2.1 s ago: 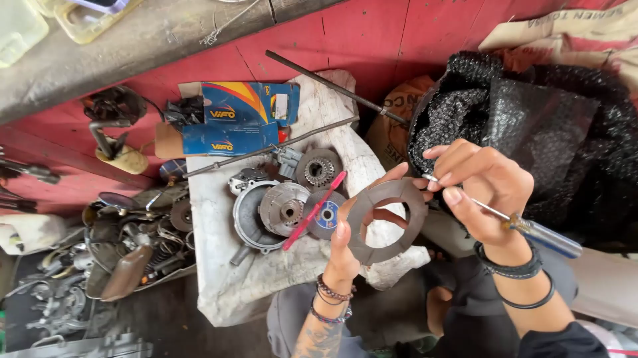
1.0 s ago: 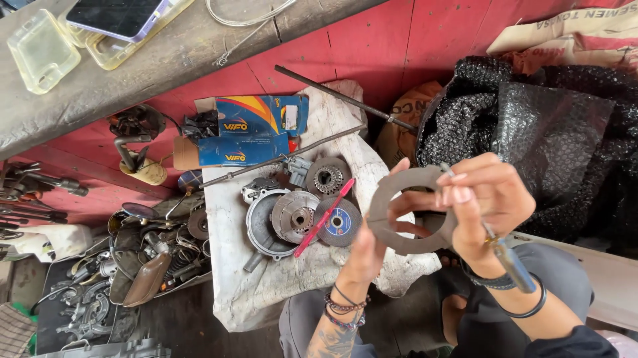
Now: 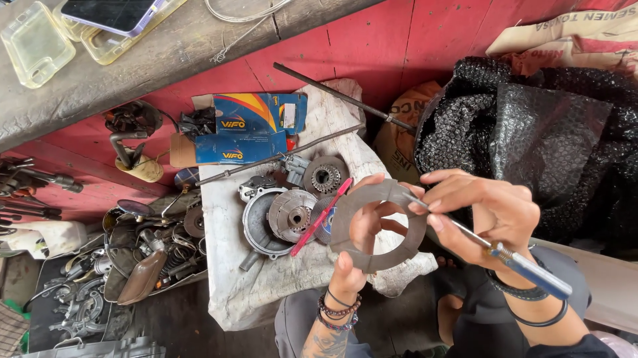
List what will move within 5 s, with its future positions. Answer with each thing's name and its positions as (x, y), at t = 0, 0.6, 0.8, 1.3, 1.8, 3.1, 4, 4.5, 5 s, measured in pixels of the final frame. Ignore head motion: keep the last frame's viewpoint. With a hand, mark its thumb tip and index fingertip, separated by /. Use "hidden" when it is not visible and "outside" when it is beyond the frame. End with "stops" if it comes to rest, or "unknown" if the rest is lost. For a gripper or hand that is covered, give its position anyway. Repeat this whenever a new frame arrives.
screwdriver with translucent blue handle: (490, 247) (480, 244) (486, 240) (477, 246) (474, 238) (474, 241) (473, 251) (472, 246) (476, 243)
left hand: (344, 254)/(383, 178) (354, 270)/(387, 188) (360, 272)/(394, 191) (359, 268)/(392, 194) (360, 268)/(391, 192) (358, 272)/(389, 191) (355, 281)/(389, 194) (357, 276)/(386, 195) (362, 278)/(388, 191)
right hand: (430, 214)/(434, 212) (418, 216)/(426, 217) (421, 213)/(429, 215) (416, 215)/(427, 219) (418, 207)/(424, 209) (415, 211)/(422, 213) (414, 221)/(416, 220) (415, 214)/(419, 211) (417, 213)/(417, 211)

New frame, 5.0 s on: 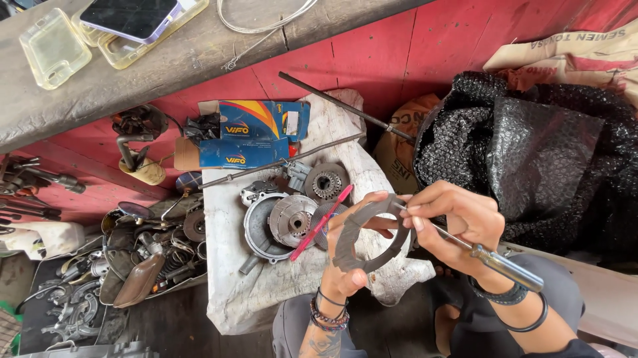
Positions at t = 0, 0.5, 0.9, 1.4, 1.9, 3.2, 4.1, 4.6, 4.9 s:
right hand: (414, 218)/(415, 217) (409, 225)/(410, 224) (409, 216)/(410, 215) (405, 224)/(408, 222) (409, 205)/(410, 205) (404, 220)/(415, 221) (401, 224)/(417, 227) stops

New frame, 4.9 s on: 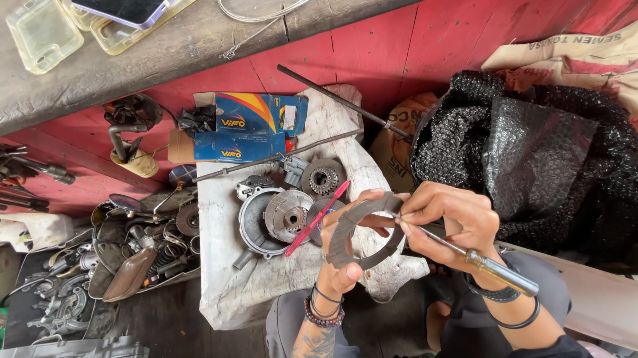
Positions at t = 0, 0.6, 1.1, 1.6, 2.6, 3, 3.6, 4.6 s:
screwdriver with translucent blue handle: (465, 254) (464, 254) (466, 248) (464, 253) (462, 249) (465, 245) (463, 240) (463, 253)
left hand: (361, 267)/(385, 197) (358, 270)/(386, 195) (359, 271)/(385, 197) (359, 270)/(383, 195) (361, 269)/(384, 201) (363, 271)/(383, 197) (373, 273)/(391, 203) (360, 265)/(382, 190)
right hand: (402, 221)/(414, 224) (402, 223)/(416, 226) (403, 216)/(416, 217) (400, 221)/(412, 225) (404, 212)/(413, 213) (408, 209)/(415, 212) (408, 201)/(416, 206) (401, 215)/(415, 220)

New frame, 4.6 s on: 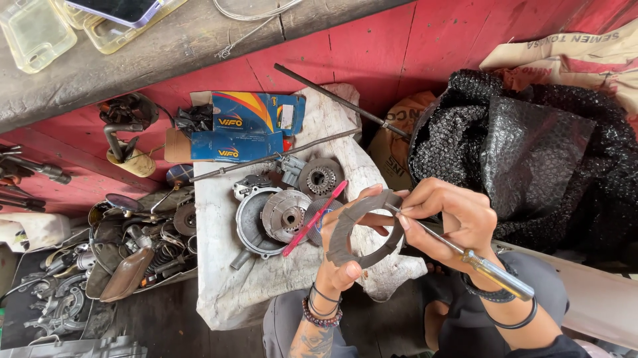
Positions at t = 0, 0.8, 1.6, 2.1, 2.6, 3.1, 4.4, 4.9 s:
brown ring-shaped clutch friction plate: (366, 230) (367, 234) (371, 230) (382, 227) (369, 230) stops
screwdriver with translucent blue handle: (462, 253) (466, 255) (511, 233) (456, 242) (446, 254) (452, 248) (450, 247) (443, 255)
left hand: (358, 266)/(380, 189) (355, 266)/(381, 196) (334, 238)/(384, 187) (355, 233)/(404, 194) (355, 245)/(408, 192) (369, 253)/(395, 180) (373, 254)/(400, 194) (366, 256)/(399, 191)
right hand: (400, 215)/(413, 220) (401, 218)/(415, 225) (469, 179)/(471, 175) (417, 219)/(404, 206) (396, 224)/(399, 218) (400, 219)/(411, 221) (402, 222)/(412, 221) (394, 220)/(399, 229)

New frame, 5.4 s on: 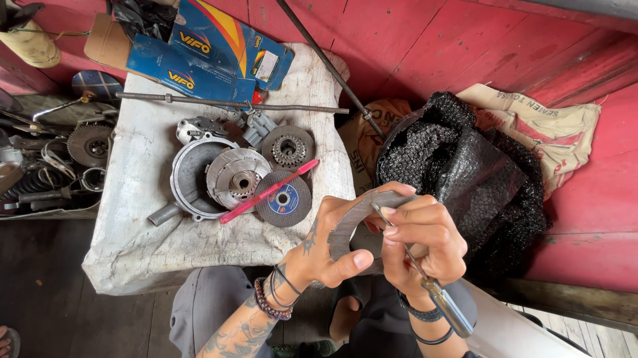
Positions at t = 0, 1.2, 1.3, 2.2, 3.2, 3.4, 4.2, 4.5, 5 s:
left hand: (365, 260)/(405, 197) (372, 263)/(403, 215) (370, 263)/(406, 206) (373, 263)/(402, 216) (372, 267)/(407, 201) (372, 265)/(408, 200) (370, 263)/(404, 213) (370, 263)/(403, 215) (368, 264)/(399, 220)
right hand: (388, 218)/(386, 232) (395, 226)/(391, 238) (392, 231)/(392, 241) (386, 221)/(385, 228) (383, 222)/(382, 232) (392, 226)/(386, 238) stops

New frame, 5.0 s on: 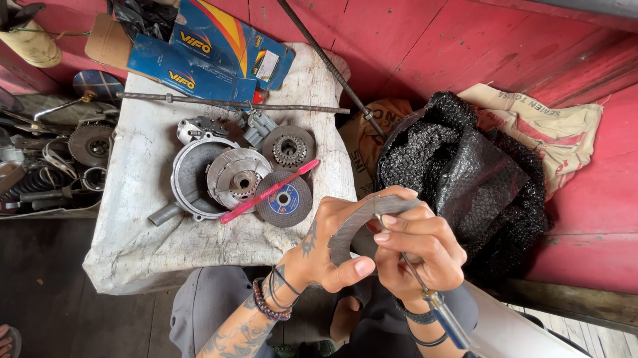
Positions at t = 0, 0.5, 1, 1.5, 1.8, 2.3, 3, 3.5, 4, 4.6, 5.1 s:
brown ring-shaped clutch friction plate: (373, 232) (369, 235) (373, 230) (392, 224) (376, 204) (369, 197) (376, 210) (374, 224) (366, 221) stops
screwdriver with translucent blue handle: (426, 289) (441, 285) (461, 283) (523, 241) (483, 235) (458, 238) (432, 235) (451, 247) (447, 254) (453, 252) (454, 245)
left hand: (370, 265)/(401, 220) (367, 269)/(408, 199) (368, 256)/(411, 213) (385, 212)/(416, 187) (371, 188)/(389, 166) (354, 171)/(377, 175) (350, 169)/(391, 161) (335, 173)/(407, 164) (363, 179)/(414, 169) (352, 194)/(404, 158) (356, 197)/(410, 160)
right hand: (394, 224)/(383, 238) (391, 239)/(389, 240) (412, 230)/(414, 220) (537, 229)/(463, 244) (449, 183)/(439, 203) (434, 211)/(422, 188) (393, 204)/(389, 195) (404, 216)/(406, 213) (399, 217)/(398, 211) (397, 217)/(399, 215) (401, 210)/(398, 205)

